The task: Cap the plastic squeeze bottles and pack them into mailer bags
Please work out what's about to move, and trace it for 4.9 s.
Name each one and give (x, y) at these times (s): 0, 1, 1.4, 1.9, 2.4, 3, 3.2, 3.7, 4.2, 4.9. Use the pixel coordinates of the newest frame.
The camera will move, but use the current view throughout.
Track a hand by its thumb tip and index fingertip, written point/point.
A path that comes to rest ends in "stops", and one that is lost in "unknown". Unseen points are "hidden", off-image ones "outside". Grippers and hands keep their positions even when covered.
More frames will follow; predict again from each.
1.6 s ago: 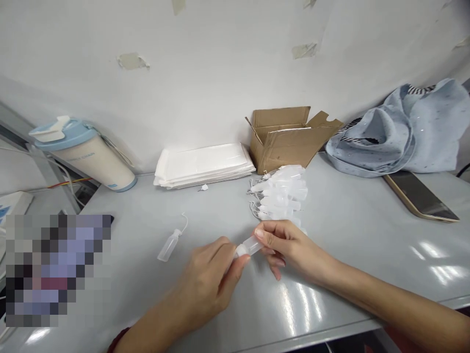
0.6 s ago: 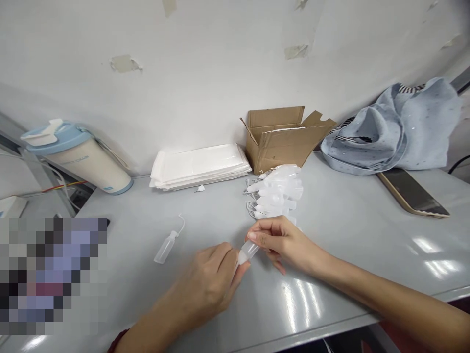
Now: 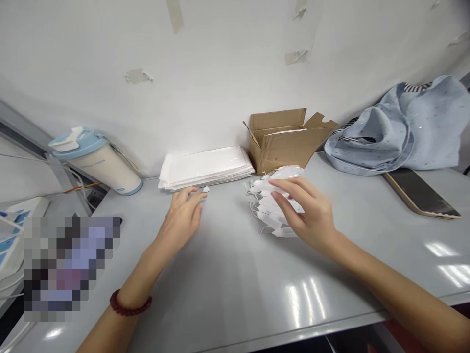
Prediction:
translucent squeeze bottle: hidden hidden (170, 252) (168, 256) (208, 235) (248, 229) (246, 235) (248, 239) (251, 243) (250, 239)
white needle cap with tether: (206, 189) hidden hidden hidden (181, 196) (231, 232) (233, 233) (236, 237) stops
left hand: (202, 205)/(208, 198) (204, 202)/(215, 199) (183, 197)/(184, 197) (179, 193)/(180, 193) (188, 195)/(188, 195) (233, 233)/(235, 232) (234, 233)/(239, 231) (236, 235)/(241, 235) (239, 237)/(238, 240) (233, 245)/(243, 254)
right hand: (277, 196)/(267, 184) (214, 288)/(205, 277) (168, 241)/(182, 245) (158, 253)/(179, 241) (214, 243)/(209, 232) (244, 237)/(236, 221) (243, 243)/(238, 231) (242, 249)/(245, 241) (240, 252)/(245, 238) (244, 240)/(245, 230)

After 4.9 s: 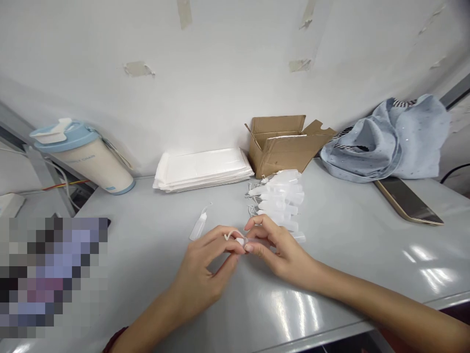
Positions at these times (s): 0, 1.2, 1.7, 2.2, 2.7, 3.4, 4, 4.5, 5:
translucent squeeze bottle: (252, 243) (253, 245) (252, 251) (253, 244) (253, 239) (251, 245) (251, 249) (255, 260) (255, 250)
white needle cap with tether: (239, 241) (243, 243) (241, 249) (238, 245) (241, 241) (239, 248) (242, 253) (249, 264) (244, 249)
left hand: (234, 250)/(245, 259) (243, 243)/(243, 252) (244, 254)/(251, 253) (240, 242)/(241, 253) (239, 244)/(242, 245) (239, 254)/(233, 278) (241, 249)/(234, 281) (250, 270)/(245, 280) (241, 253)/(242, 253)
right hand: (246, 244)/(246, 234) (248, 243)/(250, 234) (245, 244)/(246, 234) (241, 256)/(244, 233) (249, 235)/(242, 244) (256, 239)/(248, 249) (258, 247)/(244, 246) (251, 235)/(270, 255) (247, 233)/(268, 255)

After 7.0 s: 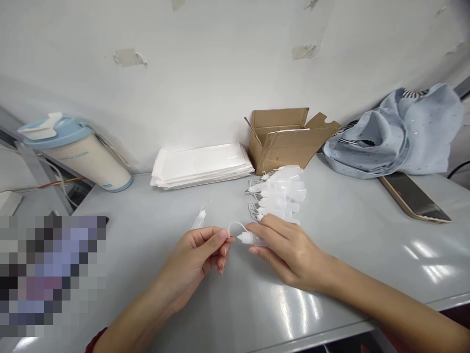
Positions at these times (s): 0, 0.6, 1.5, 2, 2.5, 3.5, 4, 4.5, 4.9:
translucent squeeze bottle: (253, 238) (253, 239) (253, 240) (252, 242) (252, 242) (250, 241) (218, 218) (185, 225) (186, 223)
white needle cap with tether: (245, 237) (246, 238) (245, 238) (244, 240) (244, 240) (242, 239) (203, 212) (189, 215) (190, 214)
left hand: (230, 228)/(226, 252) (231, 229)/(228, 250) (231, 229)/(229, 251) (230, 231)/(228, 253) (229, 230)/(234, 249) (228, 229)/(235, 247) (199, 206)/(203, 213) (191, 202)/(192, 204) (206, 221)/(200, 218)
right hand: (256, 248)/(247, 233) (255, 248)/(246, 231) (256, 249)/(246, 234) (254, 249)/(246, 241) (253, 251)/(243, 239) (251, 249)/(242, 239) (248, 253)/(240, 225) (250, 255)/(241, 233) (250, 255)/(240, 234)

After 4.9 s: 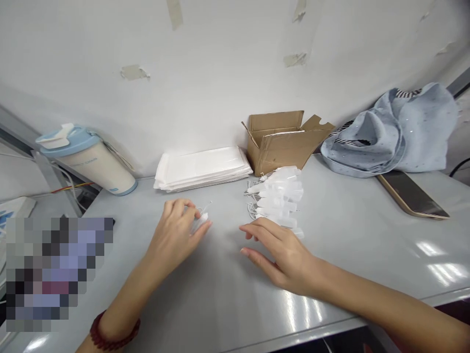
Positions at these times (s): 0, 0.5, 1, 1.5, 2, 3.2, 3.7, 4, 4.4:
translucent squeeze bottle: (201, 223) (231, 239) (245, 243) (252, 235) (250, 232) (250, 239) stops
left hand: (206, 221)/(201, 219) (238, 237)/(237, 237) (219, 220)/(226, 215) (227, 226)/(231, 229) (225, 226)/(227, 235) (230, 235)/(235, 244) (235, 241)/(238, 252) (234, 240)/(238, 249) (233, 235)/(236, 245)
right hand: (248, 252)/(238, 233) (244, 249)/(241, 246) (246, 244)/(256, 262) (251, 231)/(256, 252) (249, 231)/(251, 243) (247, 233)/(253, 256) (245, 238)/(258, 259) (244, 238)/(254, 258) (246, 235)/(252, 256)

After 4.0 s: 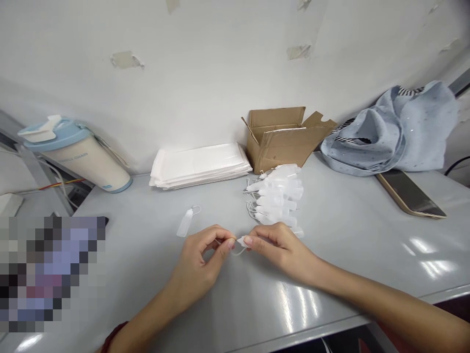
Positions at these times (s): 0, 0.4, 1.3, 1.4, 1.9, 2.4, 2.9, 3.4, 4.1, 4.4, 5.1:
translucent squeeze bottle: (249, 241) (250, 239) (246, 237) (247, 236) (237, 229) (197, 216) stops
translucent squeeze bottle: hidden hidden hidden hidden hidden (267, 202) (268, 201) (260, 199) (251, 215) (251, 216) (252, 220)
left hand: (233, 239)/(237, 249) (232, 235)/(235, 244) (228, 233)/(234, 249) (222, 227)/(232, 243) (214, 238)/(212, 248) (187, 230)/(179, 243) (192, 229)/(172, 238) (216, 222)/(214, 238) (221, 224)/(230, 239) (222, 227)/(231, 242) (225, 233)/(233, 249)
right hand: (243, 237)/(254, 258) (245, 235)/(251, 256) (245, 239)/(246, 256) (246, 235)/(250, 256) (256, 218)/(251, 219) (270, 204)/(262, 198) (280, 203)/(264, 197) (279, 200)/(265, 193) (268, 215)/(255, 208) stops

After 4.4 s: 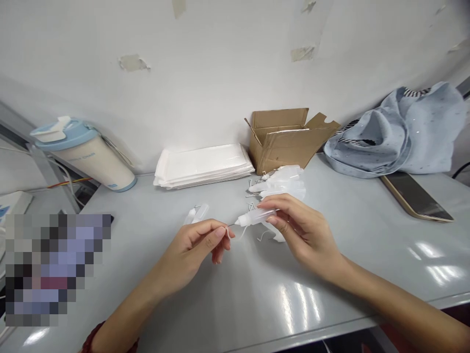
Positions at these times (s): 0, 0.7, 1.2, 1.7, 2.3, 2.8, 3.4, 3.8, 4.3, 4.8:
translucent squeeze bottle: (254, 217) (255, 220) (255, 220) (255, 222) (251, 230) (252, 238) (252, 246) stops
left hand: (224, 227)/(233, 242) (228, 233)/(235, 249) (228, 233)/(236, 250) (229, 236)/(236, 253) (230, 240)/(232, 260) (230, 238)/(232, 251) (235, 245)/(233, 264) (235, 245)/(233, 265) (232, 233)/(235, 259) (237, 241)/(236, 264)
right hand: (272, 218)/(259, 209) (273, 217)/(259, 211) (274, 218)/(259, 211) (275, 219)/(258, 214) (268, 232)/(250, 226) (255, 245)/(245, 234) (256, 251)/(243, 245) stops

